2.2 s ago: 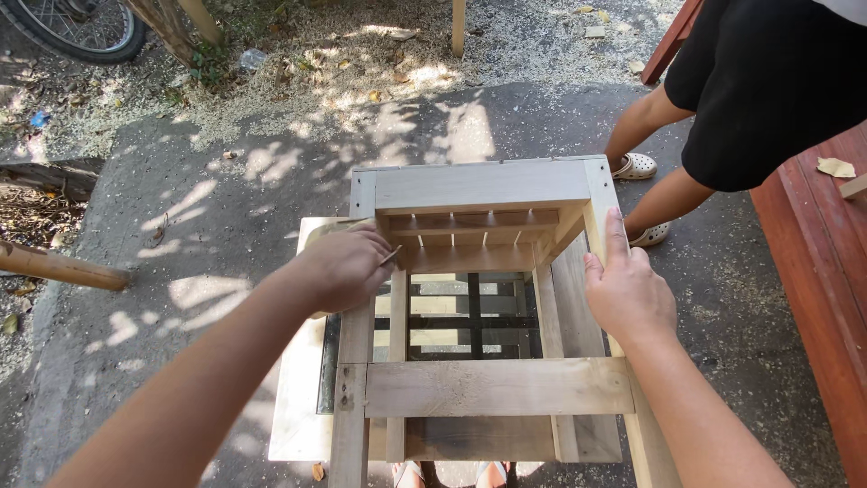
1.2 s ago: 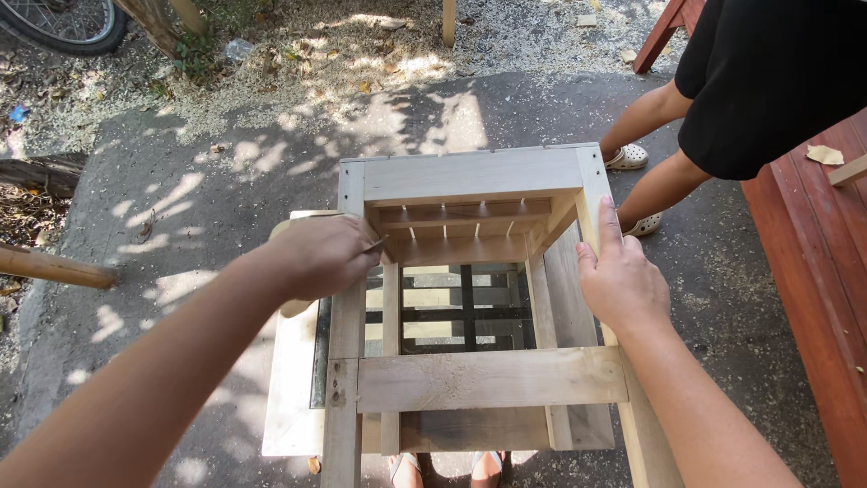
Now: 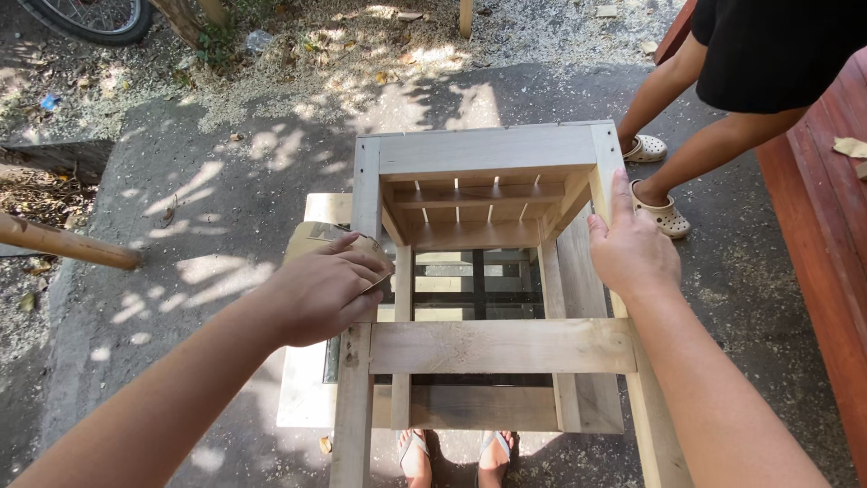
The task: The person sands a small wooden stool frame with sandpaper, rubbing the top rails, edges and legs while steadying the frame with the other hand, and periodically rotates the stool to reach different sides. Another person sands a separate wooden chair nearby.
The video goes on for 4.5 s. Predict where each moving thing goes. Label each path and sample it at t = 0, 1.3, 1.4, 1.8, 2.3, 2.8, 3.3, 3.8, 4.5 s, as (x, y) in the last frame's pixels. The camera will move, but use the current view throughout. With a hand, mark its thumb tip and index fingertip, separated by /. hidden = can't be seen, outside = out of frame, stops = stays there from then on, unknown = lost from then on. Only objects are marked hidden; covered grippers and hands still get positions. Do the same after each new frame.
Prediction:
folded sheet of sandpaper: (328, 248) (337, 258) (345, 254) (348, 247) (346, 247) (347, 256) (341, 270) (351, 290) (358, 256)
left hand: (387, 297)/(380, 301) (385, 304)/(375, 316) (396, 307)/(389, 314) (404, 302)/(378, 314) (402, 291)/(407, 268) (389, 297)/(399, 278) (392, 301)/(400, 261) (381, 327)/(384, 277) (403, 267)/(383, 217)
right hand: (594, 218)/(625, 171) (596, 232)/(632, 181) (594, 233)/(630, 179) (597, 237)/(633, 182) (599, 236)/(636, 181) (595, 237)/(631, 181) (594, 242)/(629, 184) (593, 241)/(627, 186) (601, 244)/(635, 186)

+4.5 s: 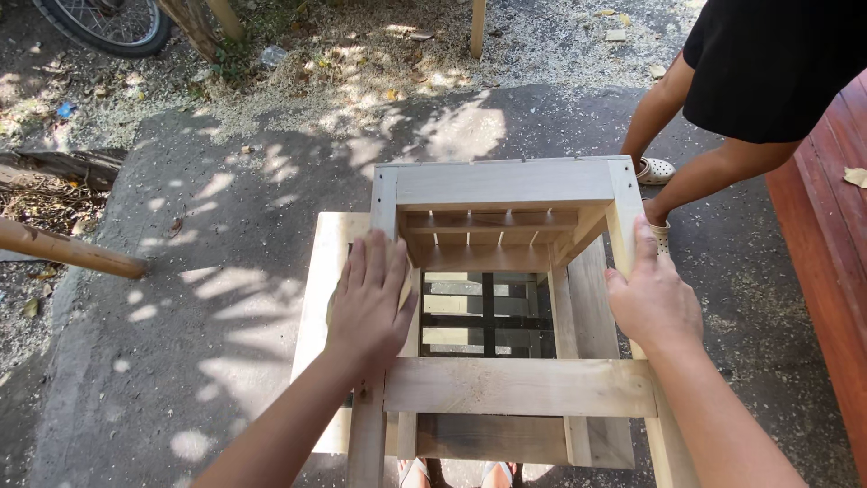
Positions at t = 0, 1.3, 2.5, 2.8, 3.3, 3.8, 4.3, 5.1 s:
folded sheet of sandpaper: (368, 278) (381, 249) (362, 265) (341, 255) (358, 266) (374, 272) (488, 300) (442, 270)
left hand: (413, 290)/(394, 239) (407, 266)/(388, 223) (387, 311)/(398, 268) (413, 311)/(383, 315) (408, 336)/(373, 341) (434, 352)/(404, 348) (480, 291)/(450, 292) (407, 254)/(395, 230)
right hand: (612, 272)/(647, 215) (612, 281)/(651, 224) (604, 273)/(639, 215) (605, 270)/(640, 212) (605, 273)/(642, 213) (578, 290)/(591, 224) (494, 314)/(466, 293) (432, 274)/(422, 278)

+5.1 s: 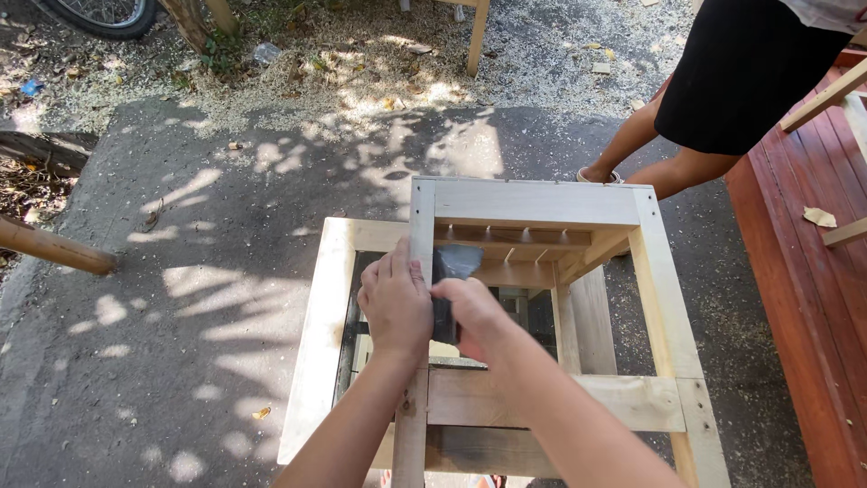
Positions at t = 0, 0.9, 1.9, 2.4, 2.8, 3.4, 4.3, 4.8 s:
folded sheet of sandpaper: (451, 282) (452, 308) (449, 274) (455, 278) (456, 285) (454, 289) (442, 317) (454, 320)
right hand: (441, 285)/(430, 289) (446, 345)/(434, 332) (445, 300)/(434, 285) (448, 297)/(431, 277) (446, 305)/(424, 282) (446, 307)/(425, 284) (442, 348)/(426, 322) (449, 352)/(427, 330)

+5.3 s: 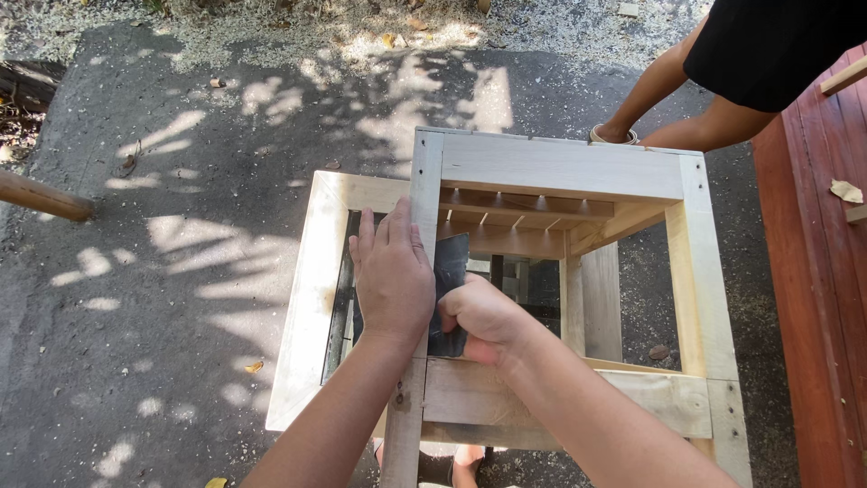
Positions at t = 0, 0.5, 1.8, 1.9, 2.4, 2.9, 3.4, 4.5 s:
folded sheet of sandpaper: (448, 287) (459, 289) (442, 216) (448, 239) (429, 247) (456, 202) (447, 234) (451, 208)
left hand: (416, 228)/(402, 201) (414, 228)/(399, 198) (408, 223)/(396, 198) (410, 224)/(399, 197) (420, 210)/(416, 184) (426, 214)/(423, 187) (430, 215)/(406, 182) (425, 207)/(389, 175)
right hand: (448, 316)/(436, 295) (455, 318)/(432, 290) (422, 253)/(405, 230) (420, 247)/(403, 236) (418, 228)/(445, 205) (438, 211)/(430, 219) (432, 225)/(446, 216) (436, 210)/(432, 205)

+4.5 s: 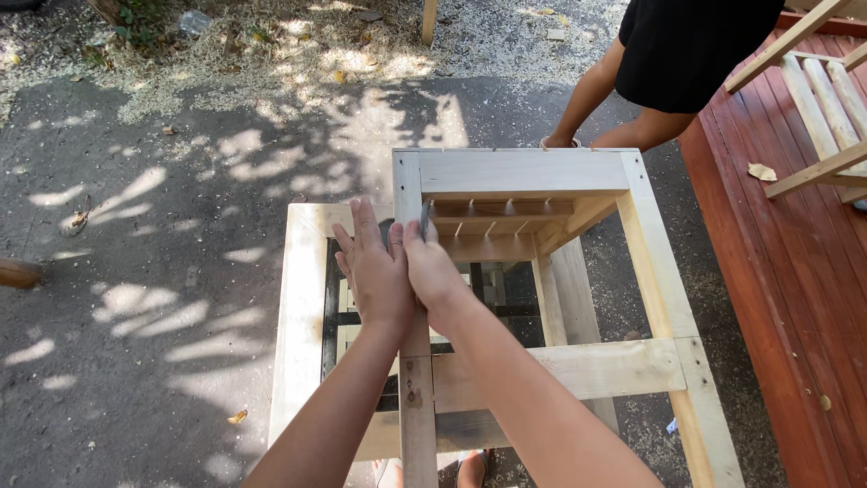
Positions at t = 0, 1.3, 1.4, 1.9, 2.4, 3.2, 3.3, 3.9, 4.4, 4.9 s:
folded sheet of sandpaper: (425, 224) (447, 264) (449, 275) (445, 231) (444, 258) (417, 242) (415, 220) (435, 287) (419, 252) (391, 246)
left hand: (401, 225)/(362, 200) (405, 227)/(378, 202) (406, 227)/(378, 202) (409, 231)/(383, 204) (409, 230)/(384, 204) (403, 230)/(377, 206) (400, 229)/(376, 205) (412, 225)/(383, 202) (328, 221)/(322, 205) (400, 255)/(384, 216)
right hand: (412, 227)/(406, 223) (439, 253)/(404, 270) (439, 247)/(402, 260) (441, 235)/(412, 245) (428, 241)/(411, 238) (409, 231)/(427, 212) (410, 226)/(430, 212) (436, 256)/(407, 274) (367, 292)/(380, 244) (341, 352)/(355, 331)

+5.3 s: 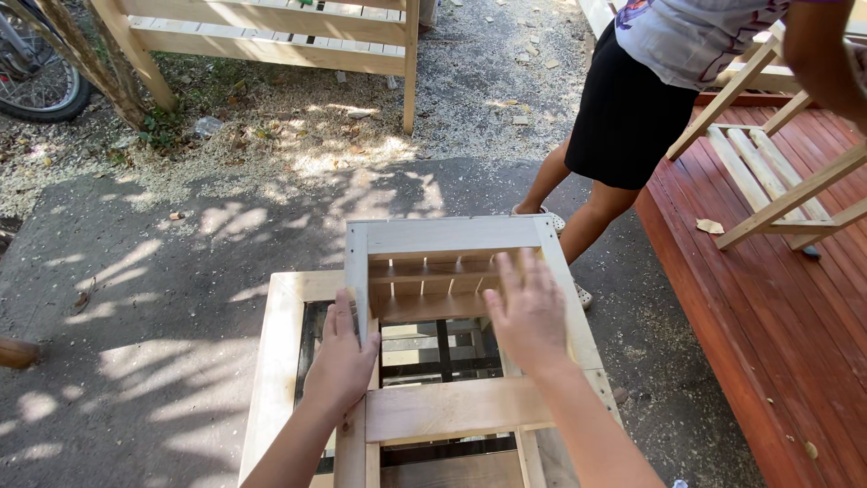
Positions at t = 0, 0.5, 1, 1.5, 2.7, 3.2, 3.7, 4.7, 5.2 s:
folded sheet of sandpaper: (351, 319) (316, 316) (330, 303) (303, 335) (307, 326) (313, 264) (301, 356) (309, 268) (307, 358)
left hand: (375, 332)/(336, 294) (328, 320)/(324, 306) (355, 322)/(323, 279) (348, 353)/(325, 301) (362, 321)/(338, 281) (361, 249)/(335, 219) (357, 358)/(333, 312) (354, 250)/(330, 220) (352, 363)/(326, 319)
right hand: (480, 291)/(499, 250) (532, 311)/(562, 269) (527, 308)/(554, 271) (528, 309)/(552, 273) (535, 291)/(561, 271) (532, 287)/(561, 273) (527, 283)/(556, 269) (531, 285)/(554, 275) (528, 275)/(553, 268)

